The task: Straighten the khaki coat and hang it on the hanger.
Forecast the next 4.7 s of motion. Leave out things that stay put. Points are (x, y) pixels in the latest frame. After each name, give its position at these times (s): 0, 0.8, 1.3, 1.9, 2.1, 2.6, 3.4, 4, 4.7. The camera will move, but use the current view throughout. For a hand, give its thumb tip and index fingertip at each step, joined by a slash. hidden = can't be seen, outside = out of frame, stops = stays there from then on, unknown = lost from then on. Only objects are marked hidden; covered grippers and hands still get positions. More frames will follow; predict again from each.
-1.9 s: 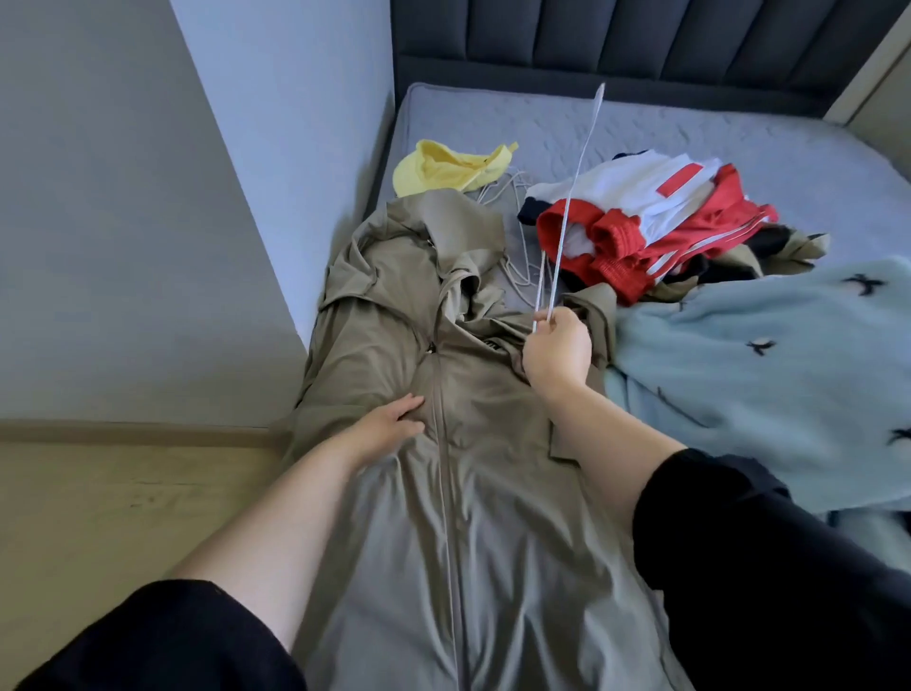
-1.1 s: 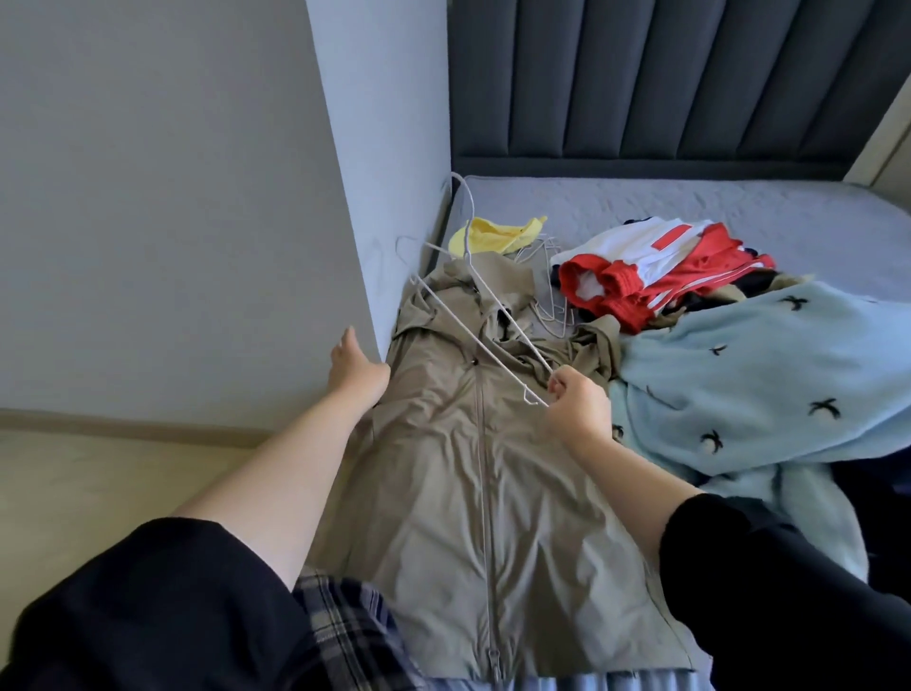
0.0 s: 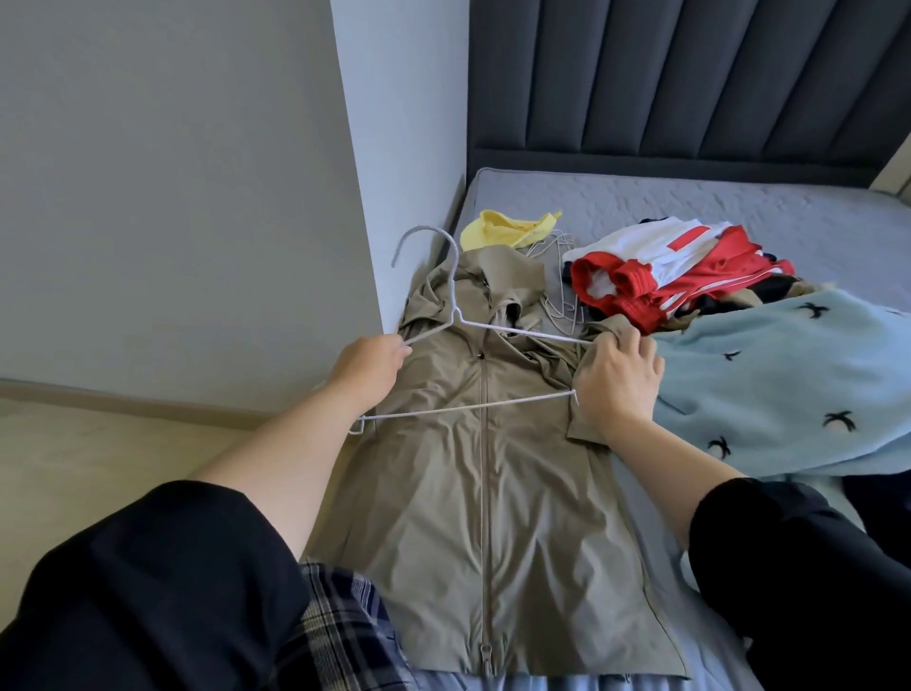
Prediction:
khaki hooded zip coat: (487, 470) (487, 470) (487, 470) (506, 431) (503, 427) (486, 431) (482, 495) (478, 503) (438, 481)
white wire hanger: (463, 346) (518, 351) (497, 328) (495, 373) (499, 360) (500, 310) (580, 290) (526, 264) (466, 247)
left hand: (399, 345)/(392, 366) (409, 358)/(402, 373) (417, 359)/(419, 365) (439, 312)/(446, 306) (430, 307)/(435, 301) (389, 304)/(407, 288) (356, 337)/(372, 298) (374, 307)/(384, 258) (331, 219)/(332, 197)
right hand: (602, 370)/(603, 359) (550, 331)/(563, 335) (523, 311)/(512, 286) (517, 351)/(509, 357) (525, 346)/(509, 346) (499, 304)/(521, 312) (598, 248)/(624, 291) (534, 215)/(554, 266) (474, 232)/(478, 262)

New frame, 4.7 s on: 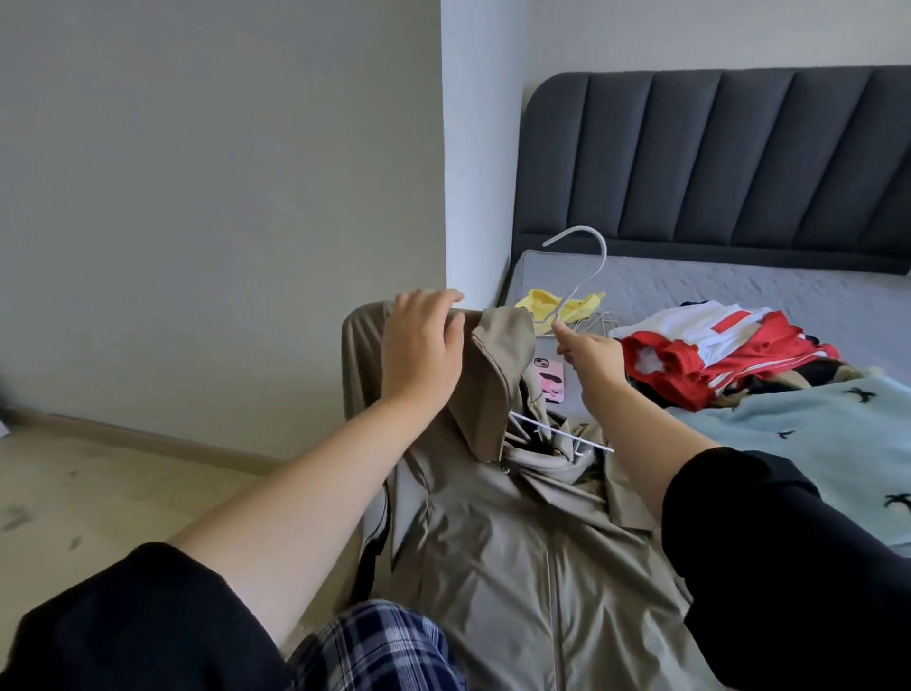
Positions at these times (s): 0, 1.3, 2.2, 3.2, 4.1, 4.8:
khaki hooded zip coat: (527, 534) (528, 588) (519, 534) (127, 315) (158, 451) (160, 459)
white wire hanger: (552, 335) (484, 383) (409, 340) (67, 0) (77, 201) (75, 198)
left hand: (456, 314)/(456, 297) (450, 397)/(428, 417) (373, 365)/(344, 389) outside (33, 229)/(29, 256) (43, 234)/(52, 262)
right hand: (552, 321)/(555, 345) (540, 487)/(554, 459) (572, 318)/(567, 331) outside/(289, 23) (341, 199)/(332, 209) (367, 254)/(359, 248)

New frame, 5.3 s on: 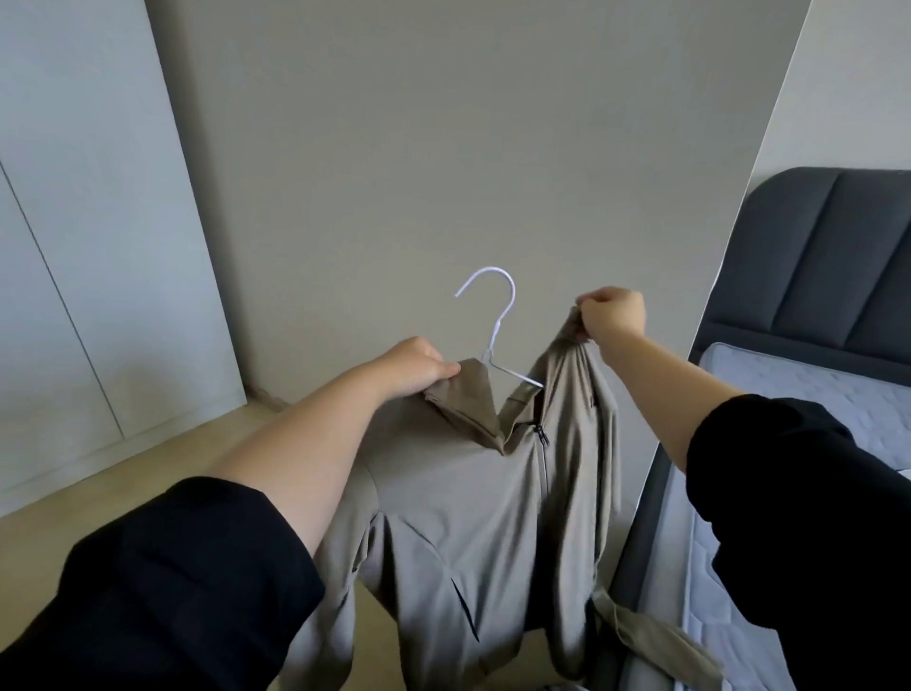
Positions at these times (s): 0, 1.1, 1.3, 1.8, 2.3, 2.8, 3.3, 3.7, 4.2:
khaki hooded zip coat: (477, 527) (444, 491) (444, 505) (451, 483) (464, 497) (470, 507) (516, 490) (630, 395) outside
white wire hanger: (490, 363) (438, 285) (453, 320) (436, 280) (475, 278) (494, 294) (563, 261) outside outside
left hand: (458, 367)/(439, 384) (402, 297)/(373, 312) (416, 325)/(382, 335) (403, 297)/(378, 325) (376, 326)/(357, 334) (401, 312)/(392, 321) (454, 290)/(453, 286) (548, 83)/(548, 91) outside/(851, 9)
right hand: (589, 308)/(575, 301) (567, 319)/(570, 311) (514, 289)/(521, 275) (513, 275)/(523, 299) (543, 290)/(555, 312) (546, 330)/(562, 341) (630, 295)/(620, 304) (901, 48)/(856, 61) outside

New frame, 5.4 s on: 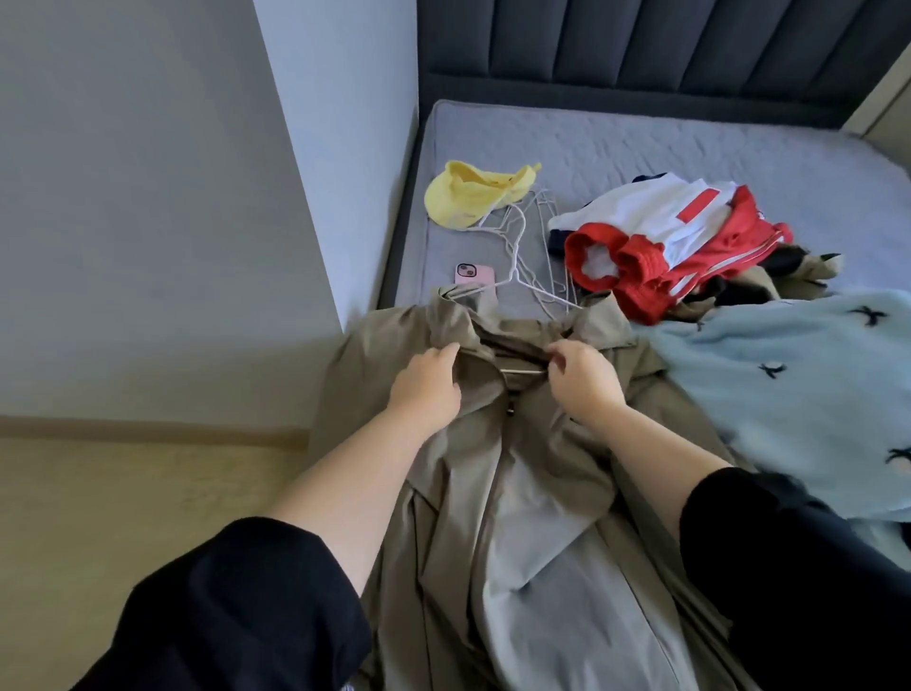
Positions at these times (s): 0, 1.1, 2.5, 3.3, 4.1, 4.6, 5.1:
khaki hooded zip coat: (520, 513) (517, 501) (511, 517) (501, 518) (501, 508) (485, 520) (264, 561)
white wire hanger: (514, 282) (466, 347) (466, 347) (466, 347) (466, 347) (424, 355) outside
left hand: (455, 378)/(454, 339) (496, 470)/(468, 415) (502, 404)/(473, 424) (455, 471)/(435, 477) (451, 471)/(443, 485) (431, 438)/(417, 445) outside
right hand: (556, 362)/(547, 351) (511, 375)/(518, 384) (507, 359)/(517, 373) (513, 349)/(515, 363) (524, 357)/(548, 349) (514, 362)/(496, 344) (262, 144)/(228, 109)

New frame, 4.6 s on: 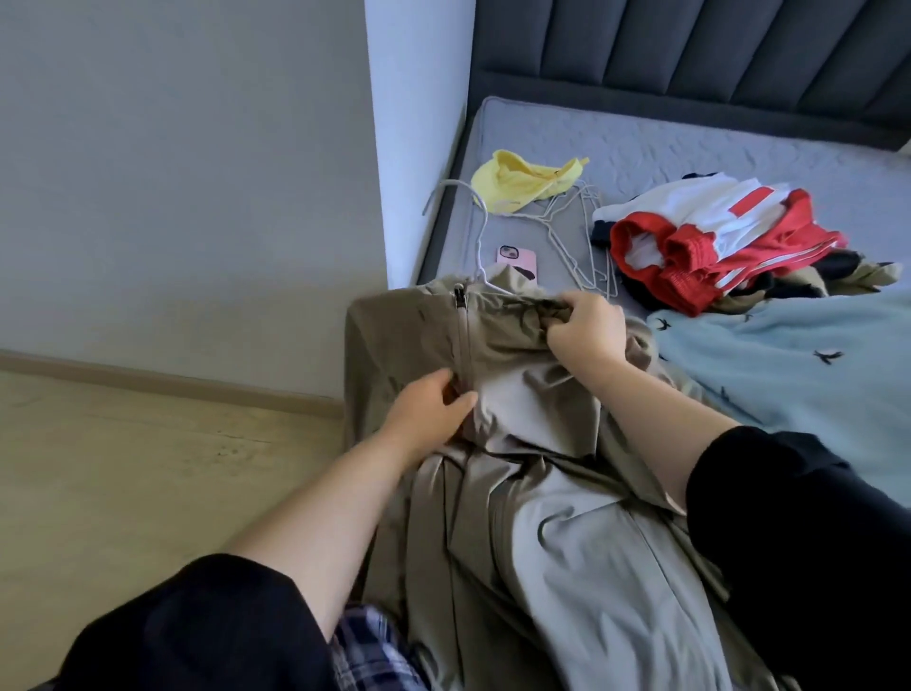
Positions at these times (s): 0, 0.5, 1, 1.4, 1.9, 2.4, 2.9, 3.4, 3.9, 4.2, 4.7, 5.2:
khaki hooded zip coat: (520, 477) (340, 434) outside outside outside outside outside outside outside outside outside outside
white wire hanger: (488, 285) outside hidden hidden hidden hidden hidden hidden hidden hidden hidden hidden
left hand: (472, 394)/(458, 399) (32, 41)/outside unknown
right hand: (561, 326)/(542, 309) (398, 24)/outside unknown

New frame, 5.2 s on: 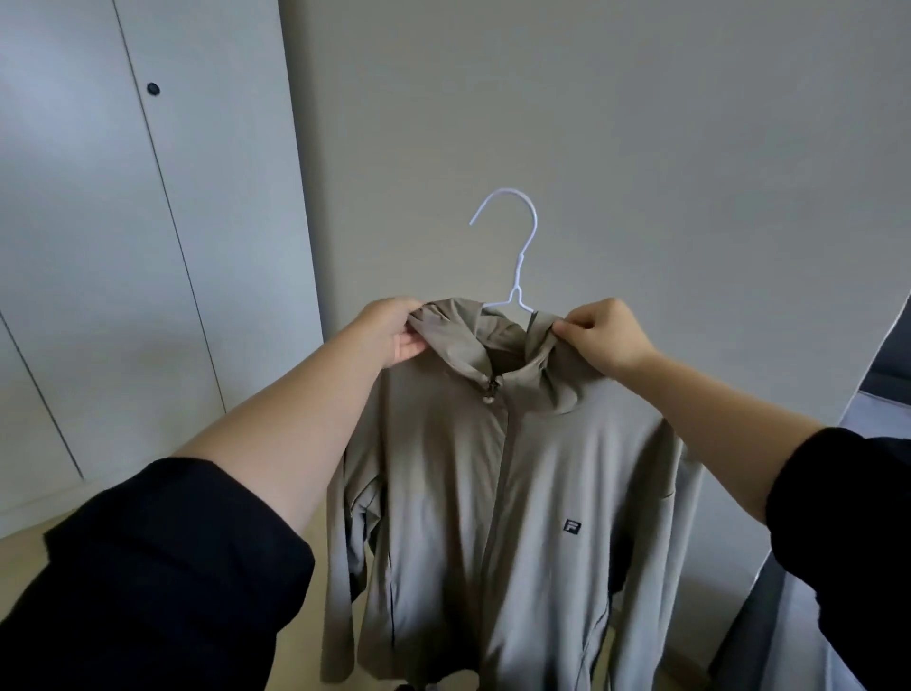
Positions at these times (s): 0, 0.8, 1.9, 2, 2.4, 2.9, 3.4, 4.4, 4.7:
khaki hooded zip coat: (498, 513) (512, 518) (535, 562) (543, 562) (550, 570) (570, 586) (543, 583) (532, 561) (550, 542)
white wire hanger: (515, 301) (540, 312) (603, 383) (609, 390) (589, 394) (606, 420) (562, 411) (546, 369) (560, 345)
left hand: (427, 304)/(430, 312) (429, 332)/(396, 346) (516, 360)/(500, 362) (520, 364)/(510, 370) (551, 373)/(494, 374) (574, 383)/(518, 405) (516, 396)/(479, 406) (487, 357)/(491, 372) (514, 369)/(523, 349)
right hand: (557, 325)/(572, 348) (573, 326)/(607, 348) (566, 392)/(538, 378) (576, 438)/(553, 435) (618, 343)/(619, 345) (625, 301)/(615, 310) (640, 353)/(608, 349) (599, 338)/(593, 378) (594, 365)/(596, 374)

